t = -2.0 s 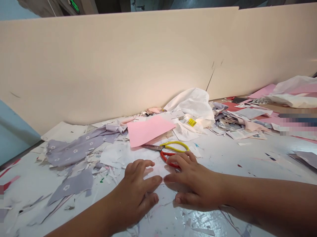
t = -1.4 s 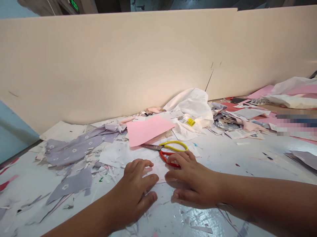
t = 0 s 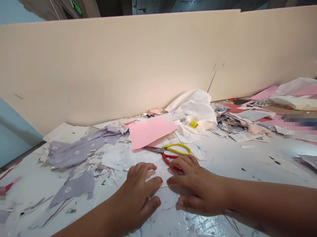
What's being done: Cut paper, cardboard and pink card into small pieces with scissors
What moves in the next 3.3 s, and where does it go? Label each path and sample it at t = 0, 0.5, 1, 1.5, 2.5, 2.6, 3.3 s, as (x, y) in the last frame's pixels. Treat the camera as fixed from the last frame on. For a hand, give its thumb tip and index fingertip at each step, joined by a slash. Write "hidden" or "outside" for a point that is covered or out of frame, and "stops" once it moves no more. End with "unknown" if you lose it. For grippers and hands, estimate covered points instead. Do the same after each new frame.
red and yellow handled scissors: (167, 151) (167, 151) (167, 151) (167, 151) (173, 145) (177, 141) (188, 134)
pink card sheet: (151, 132) (151, 132) (151, 132) (151, 132) (143, 113) (131, 105) (126, 122)
left hand: (157, 198)/(161, 190) (156, 199)/(163, 190) (159, 198)/(162, 183) (158, 198)/(165, 182) (128, 124)/(128, 117) (116, 116)/(116, 110) (136, 136)/(129, 141)
right hand: (181, 205)/(170, 187) (182, 206)/(168, 186) (181, 198)/(175, 183) (181, 199)/(170, 178) (188, 152)/(185, 147) (193, 147)/(187, 142) (187, 142)/(189, 141)

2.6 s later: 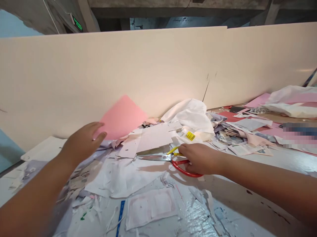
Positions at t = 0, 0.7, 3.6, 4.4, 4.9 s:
red and yellow handled scissors: (172, 159) (184, 150) (158, 160) (184, 127) (192, 126)
pink card sheet: (122, 118) (116, 136) (97, 127) stops
flattened white cardboard box: (150, 139) (150, 139) (152, 133) (131, 118) (121, 117)
left hand: (104, 131)/(105, 124) (128, 152)/(120, 158) (131, 146)/(126, 138) (117, 146)/(110, 142) (98, 143)/(90, 134)
right hand: (190, 165)/(184, 159) (183, 160)/(186, 157) (157, 168)/(166, 171) (177, 126)/(187, 136) unknown

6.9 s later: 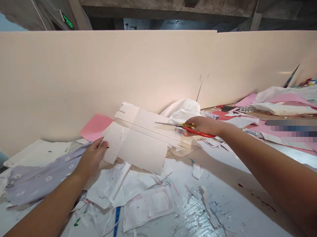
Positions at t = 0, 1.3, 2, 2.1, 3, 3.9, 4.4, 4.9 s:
red and yellow handled scissors: (185, 126) (185, 126) (182, 128) (181, 128) (182, 130) (180, 132) (179, 126) hidden
flattened white cardboard box: hidden (138, 134) (136, 135) (136, 135) (135, 134) (131, 134) (130, 104) hidden
right hand: (185, 134)/(187, 131) (182, 133)/(194, 132) (178, 135)/(191, 134) (178, 135)/(190, 133) (177, 136)/(190, 135) (176, 138)/(188, 139) (171, 128)/(183, 135) unknown

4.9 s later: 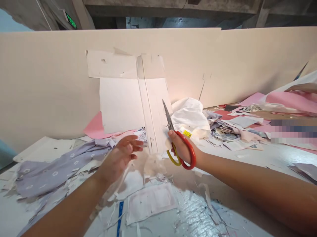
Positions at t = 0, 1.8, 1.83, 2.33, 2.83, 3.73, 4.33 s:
red and yellow handled scissors: hidden (178, 130) (178, 131) (177, 135) (178, 135) (178, 138) (175, 139)
flattened white cardboard box: hidden (117, 116) (116, 116) (127, 120) (129, 122) (128, 121) (126, 120)

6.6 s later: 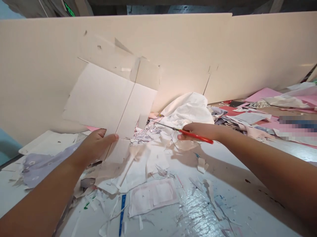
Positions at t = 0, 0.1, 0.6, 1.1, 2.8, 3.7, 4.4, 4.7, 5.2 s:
red and yellow handled scissors: (182, 132) (182, 137) (192, 134) (192, 134) (192, 134) (181, 142) (182, 126) (169, 142) (168, 151)
flattened white cardboard box: (114, 99) (120, 102) (141, 115) (145, 126) (128, 120) (133, 133) stops
small white and green cardboard piece: hidden hidden hidden (171, 136) (162, 151) (145, 146) (140, 146) (139, 144) (141, 146)
left hand: (116, 135)/(107, 142) (122, 137)/(110, 144) (146, 150)/(135, 159) (148, 144)/(146, 159) (122, 138)/(114, 147) (148, 147)/(149, 151) (143, 146)/(142, 146) (142, 145)/(142, 145) (145, 147)/(145, 148)
right hand: (179, 138)/(187, 140) (181, 144)/(187, 139) (169, 124)/(170, 134) (168, 130)/(169, 138) (160, 150)/(163, 157) (180, 148)/(182, 141) (183, 135)/(189, 132) (164, 153)/(169, 144) (161, 162)/(169, 153)

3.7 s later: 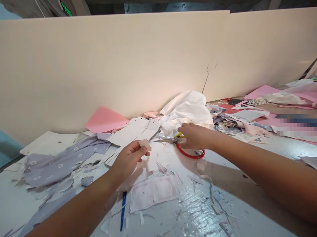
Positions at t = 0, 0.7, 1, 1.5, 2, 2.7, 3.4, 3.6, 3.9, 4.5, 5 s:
red and yellow handled scissors: (180, 140) (181, 124) (168, 140) (167, 149) (167, 149) (167, 149) (167, 149) (167, 148) (167, 147) (167, 140) (167, 142)
small white and green cardboard piece: (145, 145) (140, 145) (139, 143) (141, 145) (141, 145) (143, 146) (143, 145) (143, 145) (143, 145) (140, 154) (147, 147)
left hand: (147, 146)/(149, 149) (143, 145)/(142, 145) (142, 144)/(142, 144) (145, 145)/(145, 147) (145, 146)/(144, 148) (144, 147)/(143, 148) (145, 146)/(144, 149) (145, 146)/(145, 148) (145, 146)/(144, 150) (146, 153)/(142, 155) (150, 152)/(143, 152)
right hand: (179, 146)/(181, 140) (182, 133)/(188, 130) (164, 151)/(168, 143) (161, 160)/(169, 151) (161, 158)/(170, 153) (164, 154)/(172, 154) (163, 157)/(170, 148) (163, 156)/(172, 149) (163, 153)/(173, 149) (162, 150)/(169, 149) (160, 151)/(169, 150)

